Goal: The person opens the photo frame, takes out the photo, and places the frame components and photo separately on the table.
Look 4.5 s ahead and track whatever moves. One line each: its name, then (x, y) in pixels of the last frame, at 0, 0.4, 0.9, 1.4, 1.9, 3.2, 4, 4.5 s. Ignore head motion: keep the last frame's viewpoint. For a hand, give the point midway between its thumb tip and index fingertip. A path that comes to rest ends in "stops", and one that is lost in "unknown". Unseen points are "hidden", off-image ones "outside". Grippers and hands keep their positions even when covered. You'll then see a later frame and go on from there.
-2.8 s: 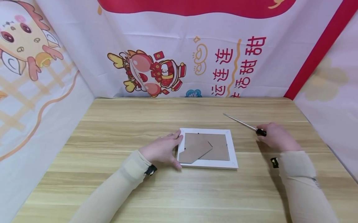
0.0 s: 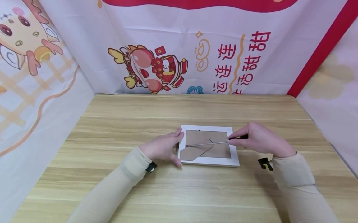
black and yellow screwdriver: (225, 142) (224, 141) (205, 134) (191, 132) (185, 133) (215, 135) (185, 129) (180, 130)
right hand: (226, 143) (223, 143) (208, 135) (189, 125) (182, 126) (215, 137) (183, 123) (177, 122)

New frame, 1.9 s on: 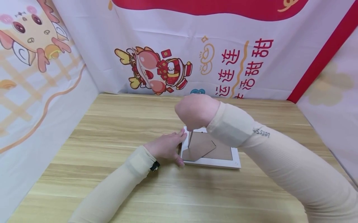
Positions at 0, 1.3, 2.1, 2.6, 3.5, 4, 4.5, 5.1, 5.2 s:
black and yellow screwdriver: (191, 133) (219, 136) (191, 129) (186, 130) (200, 124) (190, 126) (206, 120) (226, 113) (228, 113)
right hand: (188, 127) (219, 138) (189, 124) (183, 123) (198, 122) (185, 123) unknown

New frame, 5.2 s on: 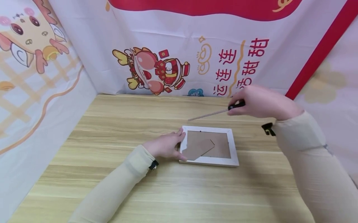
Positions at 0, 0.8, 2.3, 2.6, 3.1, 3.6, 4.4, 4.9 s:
black and yellow screwdriver: (225, 111) (266, 122) (271, 128) (267, 124) (279, 131) stops
white picture frame: (209, 146) hidden (209, 146) (209, 146) (209, 147) (208, 145) (207, 129) (210, 119)
brown backing board with stand: (208, 144) hidden (208, 145) (208, 145) (208, 145) (207, 144) (206, 130) (206, 126)
right hand: (226, 115) (262, 125) (268, 128) (257, 126) (233, 142) (227, 141) (225, 125) (227, 124)

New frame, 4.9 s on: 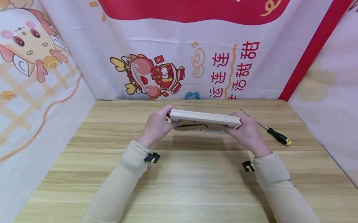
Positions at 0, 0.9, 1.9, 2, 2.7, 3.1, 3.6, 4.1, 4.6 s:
white picture frame: (204, 120) (203, 114) (198, 119) (199, 121) (201, 131) (200, 137) (202, 133) (222, 110) (220, 105)
white photo with deer illustration: hidden (202, 113) (198, 119) (198, 120) (200, 133) (199, 140) (200, 143) stops
clear transparent pane: hidden (202, 113) (198, 119) (198, 120) (200, 133) (199, 140) stops
left hand: (177, 118) (168, 103) (173, 110) (174, 111) (179, 123) (182, 134) (182, 128) (182, 126) (188, 139)
right hand: (221, 125) (225, 121) (225, 112) (223, 114) (217, 127) (215, 135) (219, 128) (241, 105) (235, 102)

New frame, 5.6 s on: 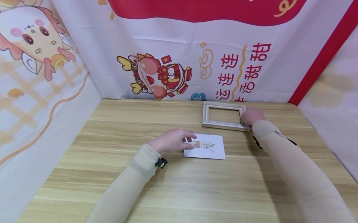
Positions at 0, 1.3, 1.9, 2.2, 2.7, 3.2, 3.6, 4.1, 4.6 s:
clear transparent pane: (204, 146) (204, 146) (208, 147) (208, 146) (207, 146) (207, 143) (190, 120) (172, 113) (167, 112)
left hand: (193, 143) (196, 148) (201, 147) (201, 147) (202, 146) (201, 142) (187, 122) (172, 115) (167, 117)
right hand: (243, 118) (236, 135) (225, 139) (223, 137) (224, 134) (229, 133) (227, 134) (218, 144) (211, 146)

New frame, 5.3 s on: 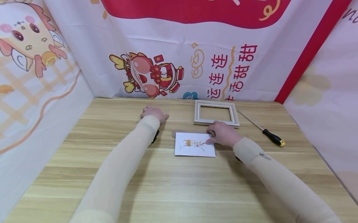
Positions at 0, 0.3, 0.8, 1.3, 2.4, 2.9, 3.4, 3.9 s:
brown backing board with stand: (174, 133) (174, 133) (174, 133) (174, 133) (174, 133) (174, 133) (174, 133) (198, 142)
white photo with deer illustration: (195, 144) (196, 145) (196, 143) (196, 142) (238, 156) (235, 151) stops
left hand: (160, 115) (158, 116) (157, 118) (160, 127) (173, 138) (174, 140) (179, 144) (192, 146)
right hand: (203, 138) (203, 137) (204, 136) (207, 133) (229, 139) (222, 135) (223, 134) (226, 132)

